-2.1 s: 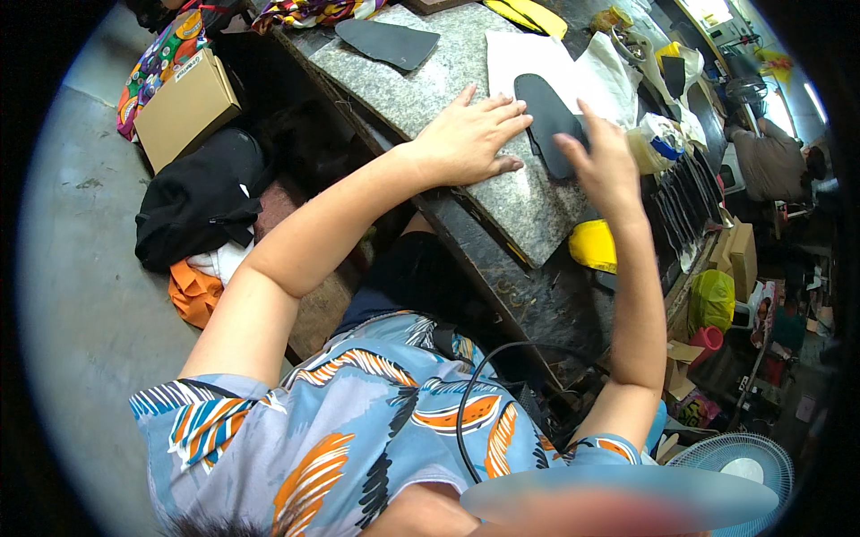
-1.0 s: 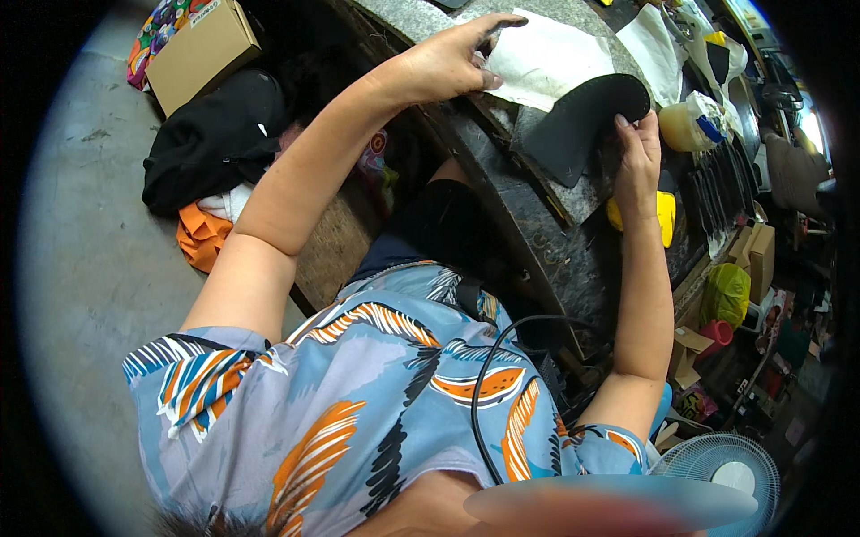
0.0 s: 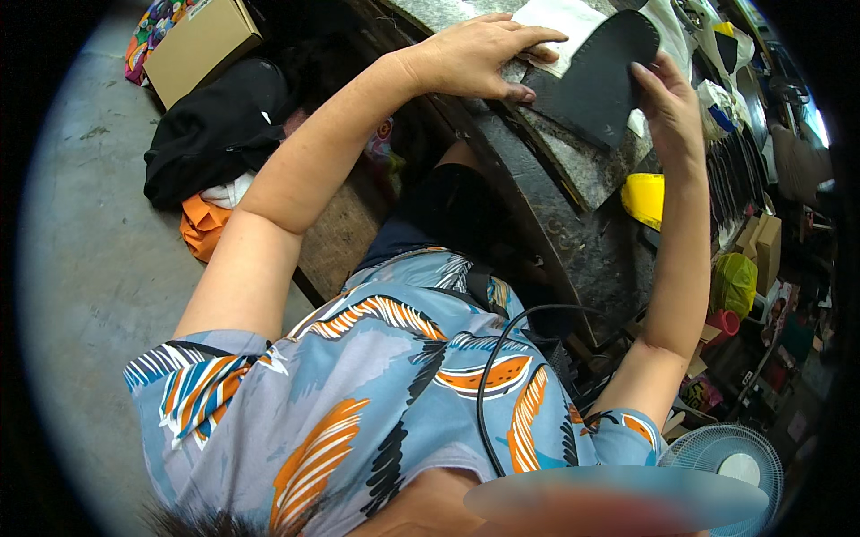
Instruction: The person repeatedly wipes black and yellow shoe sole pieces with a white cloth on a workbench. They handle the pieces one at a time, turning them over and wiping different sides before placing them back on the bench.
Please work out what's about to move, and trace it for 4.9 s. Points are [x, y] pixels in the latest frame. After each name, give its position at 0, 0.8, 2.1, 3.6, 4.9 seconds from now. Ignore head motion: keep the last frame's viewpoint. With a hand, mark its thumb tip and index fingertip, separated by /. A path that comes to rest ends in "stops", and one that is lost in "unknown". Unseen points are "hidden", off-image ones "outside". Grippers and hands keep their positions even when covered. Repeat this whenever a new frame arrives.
black sole piece: [601, 78] [591, 83] [582, 71] hidden hidden
white cloth with black tab: [564, 30] [561, 29] [568, 25] [774, 164] hidden
white cloth with black tab: [669, 34] [669, 34] [669, 34] [669, 34] [624, 13]
left hand: [531, 91]/[564, 40] [524, 99]/[562, 31] [555, 99]/[570, 65] [580, 2]/outside outside
right hand: [638, 66]/[636, 52] [617, 66]/[616, 51] [549, 172]/[565, 107] [766, 156]/[768, 157] outside

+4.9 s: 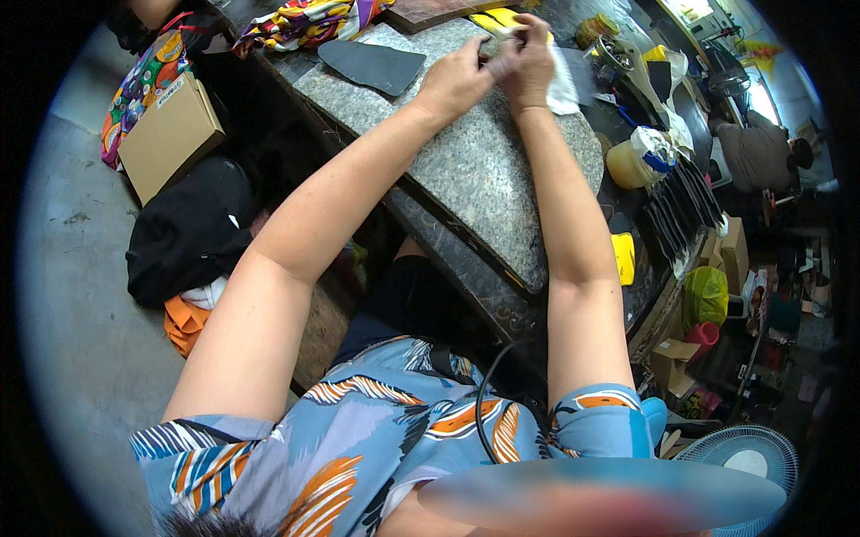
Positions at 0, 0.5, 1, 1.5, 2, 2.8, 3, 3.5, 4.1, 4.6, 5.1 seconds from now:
white cloth with black tab: [554, 78] [501, 136] [498, 140] [467, 111] [467, 111] [472, 128] [475, 131] [473, 132] [484, 123] [528, 138] [527, 149]
black and yellow sole piece: [503, 16] [503, 16] [503, 16] [503, 16] [503, 16] [503, 16] [503, 16] [503, 16] [503, 16] [503, 16] [517, 29]
left hand: [499, 55]/[484, 39] [488, 86]/[510, 51] [514, 197]/[550, 162] [667, 157]/[659, 112] [667, 139]/[652, 101] [548, 181]/[557, 156] [551, 183]/[560, 159] [551, 183]/[556, 166] [553, 181]/[566, 161] [517, 187]/[537, 156] [514, 195]/[533, 155]
right hand: [509, 37]/[518, 19] [563, 105]/[566, 77] [629, 177]/[636, 153] [669, 188]/[685, 162] [629, 173]/[655, 150] [535, 252]/[533, 211] [562, 252]/[555, 220] [499, 284]/[513, 236] [522, 263]/[546, 235] [572, 105]/[576, 79] [537, 54]/[541, 31]

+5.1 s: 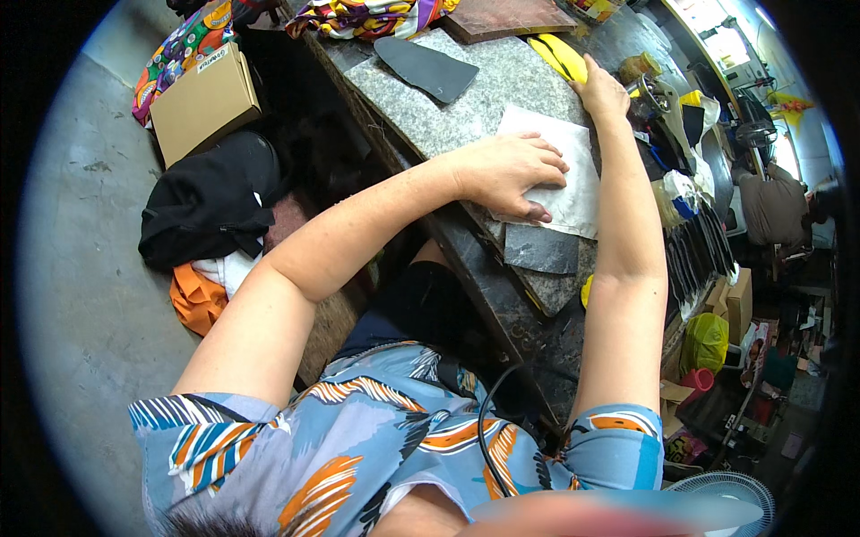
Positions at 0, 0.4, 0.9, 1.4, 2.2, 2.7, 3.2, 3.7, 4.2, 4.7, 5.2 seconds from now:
white cloth with black tab: [558, 175] [563, 183] [568, 183] [545, 171] [540, 150] [542, 143] [543, 145] [544, 145] [557, 148] [553, 145] [559, 148]
black and yellow sole piece: [566, 56] [613, 74] [624, 160] [611, 172] [573, 193] [566, 195] [560, 198] [564, 203] [553, 207] stops
left hand: [539, 217]/[563, 181] [540, 212]/[559, 174] [535, 197]/[552, 170] [519, 177]/[529, 156] [494, 202]/[529, 164] [500, 207]/[529, 160] [504, 202]/[526, 160] [512, 216]/[534, 158] [515, 225]/[543, 191] [519, 214]/[540, 180] [508, 219]/[542, 162]
right hand: [578, 83]/[586, 60] [633, 96]/[640, 86] [642, 176]/[647, 159] [612, 192]/[614, 188] [592, 203]/[595, 196] [587, 203]/[593, 205] [579, 207]/[587, 206] [580, 211]/[590, 216] [573, 218]/[604, 196] [550, 241]/[554, 208] [546, 263]/[566, 208]

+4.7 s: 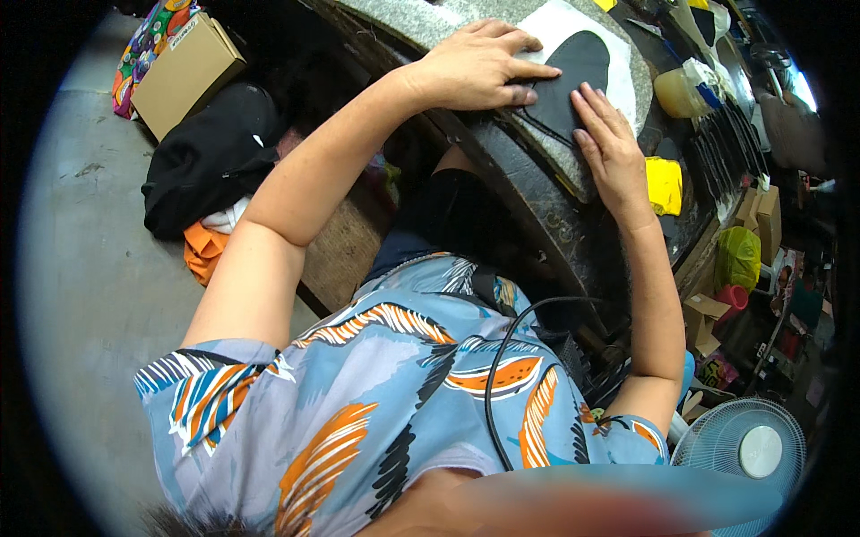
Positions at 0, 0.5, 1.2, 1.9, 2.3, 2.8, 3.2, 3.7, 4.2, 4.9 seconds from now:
white cloth with black tab: [562, 30] [569, 29] [560, 30] [560, 56] [540, 78] [787, 131] hidden hidden hidden hidden
black and yellow sole piece: [567, 86] [567, 88] [568, 89] [568, 86] [542, 105] hidden hidden hidden hidden hidden
black and yellow sole piece: [605, 4] [605, 4] [605, 4] [605, 4] [605, 4] [605, 4] [605, 4] outside [599, 56] [609, 66]
white cloth with black tab: hidden hidden hidden [716, 22] [716, 22] [716, 22] [716, 22] [716, 22] [716, 22] [730, 11]
left hand: [537, 102]/[554, 67] [526, 106]/[553, 45] [526, 90]/[545, 57] [540, 33]/[546, 7] [533, 4]/outside [537, 23]/[529, 1] [547, 27]/[536, 4] [520, 3]/outside outside outside
right hand: [576, 129]/[575, 94] [574, 152]/[587, 93] [610, 127]/[594, 99] [550, 171]/[547, 124] [557, 172]/[558, 130] [769, 122]/[771, 121] [700, 32]/[701, 11] outside [621, 78]/[626, 50] [752, 36]/[752, 32]

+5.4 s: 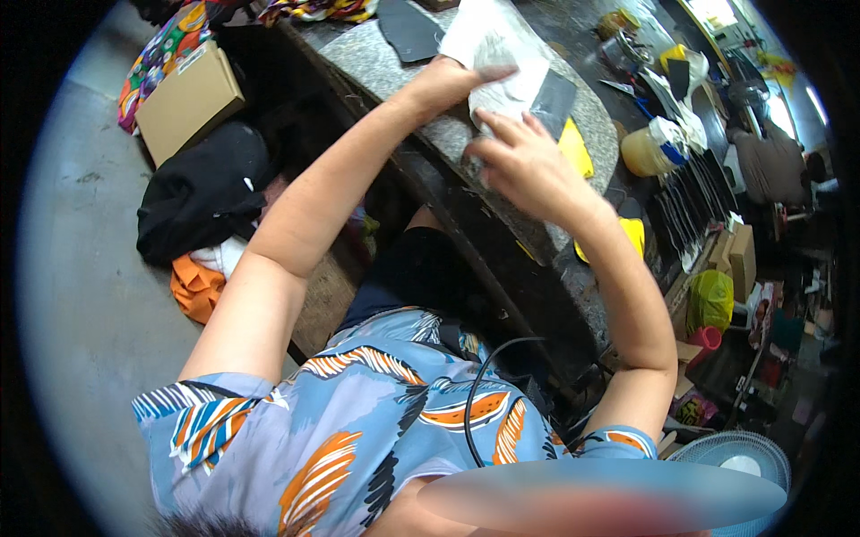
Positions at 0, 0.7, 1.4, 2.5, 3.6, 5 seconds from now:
black and yellow sole piece: [575, 148] [575, 167] hidden [586, 177] [692, 208] [616, 211]
black and yellow sole piece: [626, 238] [626, 238] [626, 238] [626, 238] [626, 238] [599, 157]
white cloth with black tab: [504, 64] [523, 100] [525, 141] [500, 114] [500, 114] [524, 119]
left hand: [509, 66]/[507, 45] [478, 75]/[518, 61] [502, 101]/[504, 59] [586, 143]/[593, 134] [580, 255]/[594, 242] [491, 125]/[498, 105]
right hand: [485, 168]/[481, 145] [564, 164]/[577, 148] [587, 173]/[582, 165] [603, 173]/[615, 146] [721, 209]/[720, 197] [633, 145]/[628, 134]

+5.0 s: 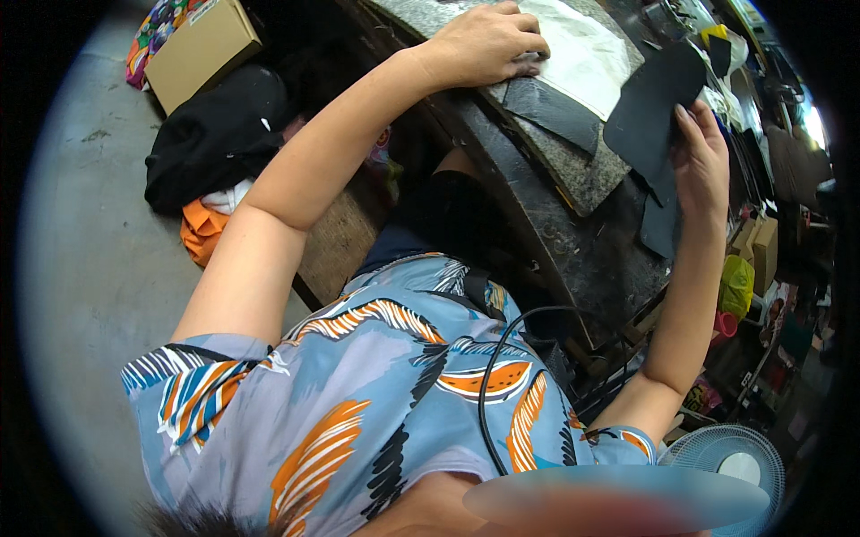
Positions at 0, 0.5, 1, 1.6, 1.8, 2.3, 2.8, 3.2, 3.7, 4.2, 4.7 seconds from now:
black and yellow sole piece: [653, 110] [574, 77] [572, 82] [576, 81] [577, 82] [577, 83] [572, 84] [575, 76] hidden hidden hidden
white cloth with black tab: [571, 60] [547, 31] [548, 30] [549, 31] [549, 32] [553, 23] [569, 21] [610, 62] [622, 75] [744, 118] hidden
left hand: [531, 66]/[539, 47] [514, 76]/[530, 52] [512, 81]/[531, 51] unknown
right hand: [681, 108]/[677, 96] [604, 74]/[602, 67] [604, 76]/[603, 67] [604, 75]/[602, 66] [606, 77]/[603, 67] [606, 80]/[604, 71] [599, 90]/[625, 60] [539, 172]/[548, 110] [689, 115]/[694, 89] [756, 143]/[759, 146] [695, 77]/[716, 55]

